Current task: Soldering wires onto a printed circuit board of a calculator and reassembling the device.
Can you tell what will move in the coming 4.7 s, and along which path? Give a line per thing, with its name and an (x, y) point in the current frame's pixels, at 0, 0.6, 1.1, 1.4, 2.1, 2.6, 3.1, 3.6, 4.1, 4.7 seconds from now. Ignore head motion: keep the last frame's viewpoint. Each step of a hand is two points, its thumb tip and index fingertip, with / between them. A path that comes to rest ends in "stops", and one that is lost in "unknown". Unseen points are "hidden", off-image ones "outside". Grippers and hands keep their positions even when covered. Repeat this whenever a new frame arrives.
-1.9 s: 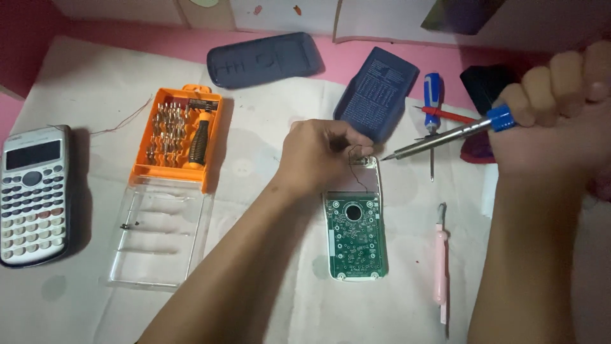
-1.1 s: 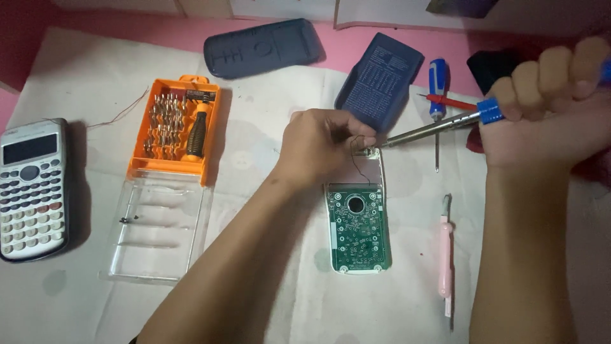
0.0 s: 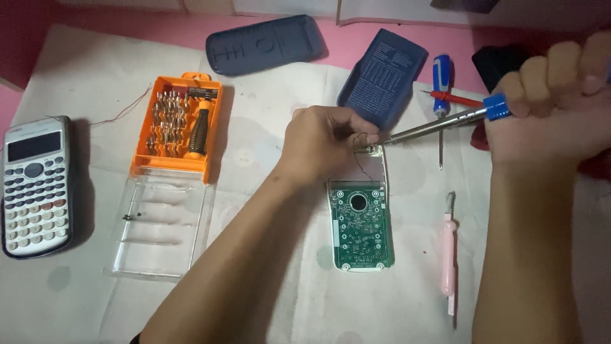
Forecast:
blue-handled soldering iron: (493, 108) (493, 107) (491, 107) (492, 106) (491, 106) (490, 106) (490, 106) (519, 110) (513, 110) (506, 111)
thin black wire: (355, 157) (355, 155) (355, 153) (355, 153) (355, 153) (354, 154) (354, 153) (352, 152) (356, 152) (376, 172)
left hand: (375, 135)/(376, 135) (376, 138)/(373, 132) (374, 137)/(376, 135) (376, 136)/(375, 132) (375, 137)/(375, 134) (375, 138)/(375, 133) (374, 135)/(375, 134) (367, 121)/(368, 115) (354, 135)/(367, 126) (359, 134)/(378, 121)
right hand: outside/(581, 90) (606, 66)/(587, 93) outside/(579, 89) (609, 58)/(581, 89) outside/(580, 88) (608, 57)/(581, 87) outside/(579, 90) outside/(598, 88) outside/(593, 81) outside/(579, 80)

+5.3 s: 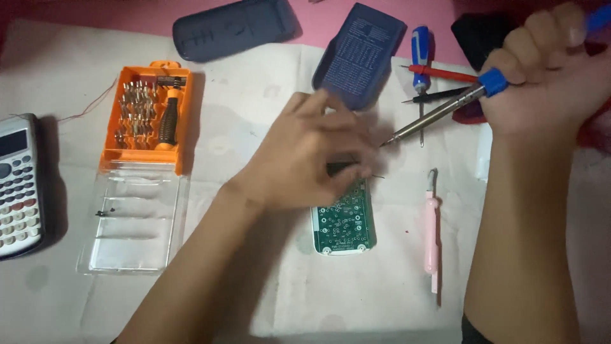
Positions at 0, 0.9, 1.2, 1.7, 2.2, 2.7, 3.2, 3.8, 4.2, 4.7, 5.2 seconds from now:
blue-handled soldering iron: (490, 84) (463, 96) (455, 98) (457, 97) (455, 96) (455, 95) (456, 95) (449, 95) (453, 94) stops
left hand: (364, 170)/(378, 164) (340, 165)/(371, 169) (352, 169)/(362, 175) (354, 172)/(354, 177) (351, 167)/(350, 176) (350, 168)/(353, 175) (352, 166)/(355, 175) (349, 165)/(347, 177) (348, 164)/(350, 174) (346, 167)/(354, 174) (346, 166)/(355, 177)
right hand: outside/(565, 48) (568, 14)/(524, 51) (561, 14)/(510, 54) (557, 11)/(514, 51) (554, 10)/(510, 52) (547, 9)/(509, 51) (549, 9)/(511, 49) (557, 12)/(503, 53) (567, 13)/(509, 50) (555, 3)/(507, 48) (559, 9)/(508, 49)

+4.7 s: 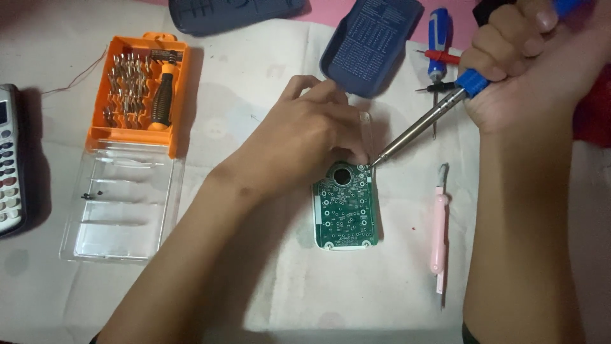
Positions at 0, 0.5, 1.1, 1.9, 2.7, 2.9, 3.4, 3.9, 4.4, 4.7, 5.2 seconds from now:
blue-handled soldering iron: (472, 84) (472, 87) (475, 86) (508, 82) (521, 79) (521, 78) (521, 78) (526, 75) (560, 98) (566, 87) (575, 94)
left hand: (350, 158)/(359, 166) (351, 157)/(360, 169) (354, 159)/(363, 169) (340, 111)/(342, 114) (349, 226)/(368, 156) (348, 223)/(370, 152) (361, 240)/(380, 144) (349, 233)/(381, 141) (337, 216)/(359, 186) (332, 217)/(361, 184) (345, 218)/(356, 205)
right hand: outside/(535, 35) outside/(535, 36) outside/(541, 37) outside/(579, 31) outside/(606, 40) outside/(602, 39) outside/(603, 39) outside/(609, 37) outside outside (554, 77)/outside

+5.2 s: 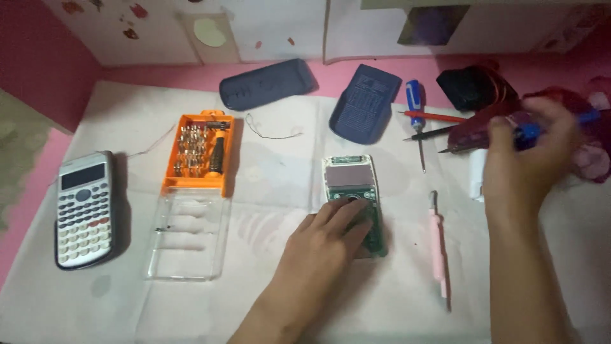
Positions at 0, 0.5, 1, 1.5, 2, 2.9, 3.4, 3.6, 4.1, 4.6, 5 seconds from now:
thin black wire: (264, 136) (274, 141) hidden hidden hidden (159, 134) stops
plain dark blue calculator back cover: (266, 84) (266, 84) (266, 84) (271, 87) (232, 46) (364, 249) (366, 252) (367, 246) (384, 265) (364, 213) (361, 210)
left hand: (357, 240)/(365, 227) (261, 148)/(259, 150) (197, 110)/(216, 103) (271, 116)/(263, 68) (237, 52)/(223, 57) (365, 258)/(324, 201) (390, 312)/(332, 232) (344, 290)/(332, 233) (352, 300)/(355, 267) (385, 274)/(338, 212) (381, 267)/(336, 208)
right hand: (501, 123)/(533, 102) (445, 169)/(446, 166) (445, 175)/(438, 171) (445, 178)/(437, 174) (444, 176)/(436, 175) (380, 245)/(390, 220) (359, 290)/(397, 228) (346, 326)/(405, 230) (375, 332)/(414, 238) (380, 288)/(393, 194) (373, 285)/(386, 192)

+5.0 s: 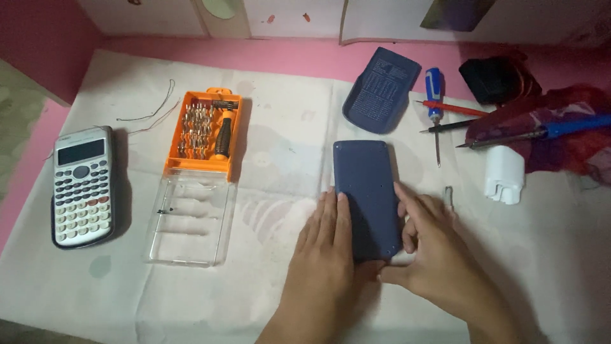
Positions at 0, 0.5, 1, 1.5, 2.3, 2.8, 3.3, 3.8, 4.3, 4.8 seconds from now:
plain dark blue calculator back cover: (368, 201) (364, 197) (366, 196) (366, 195) (366, 195) (366, 194) (366, 192) (367, 191) (366, 196) (371, 187)
left hand: (385, 260)/(342, 197) (381, 259)/(341, 194) (386, 260)/(355, 199) (381, 255)/(371, 213) (362, 237)/(367, 215) (361, 240)/(369, 213) (358, 247)/(369, 216) (355, 246)/(369, 217) (348, 245)/(366, 221) (347, 243)/(368, 216)
right hand: (375, 277)/(394, 184) (374, 278)/(391, 187) (427, 215)/(430, 168) (432, 204)/(430, 185) (372, 176)/(365, 140) (371, 177)/(364, 137) (371, 175)/(366, 138) (372, 174)/(371, 138) (375, 179)/(370, 142) (381, 151)/(382, 135)

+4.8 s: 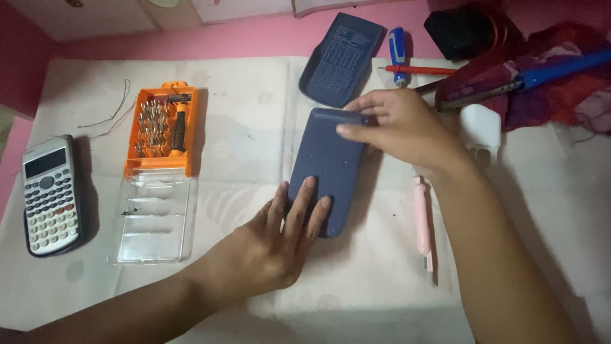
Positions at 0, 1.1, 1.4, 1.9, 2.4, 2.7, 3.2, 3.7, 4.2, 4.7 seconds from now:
plain dark blue calculator back cover: (327, 172) (314, 133) (314, 139) (315, 148) (316, 185) (315, 184) (313, 184) (312, 186) stops
left hand: (306, 233)/(327, 203) (201, 148)/(254, 133) (215, 154)/(256, 138) (237, 178)/(260, 159) (295, 264)/(310, 244) (303, 256)/(313, 240) (300, 258)/(316, 240) (298, 257)/(315, 239) (296, 255)/(314, 241) (294, 259)/(303, 246)
right hand: (340, 131)/(343, 113) (354, 109)/(359, 104) (353, 113)/(357, 106) (353, 121)/(340, 111) (329, 142)/(325, 118) (321, 139)/(316, 118) (317, 139)/(315, 121) (317, 141)/(316, 124) stops

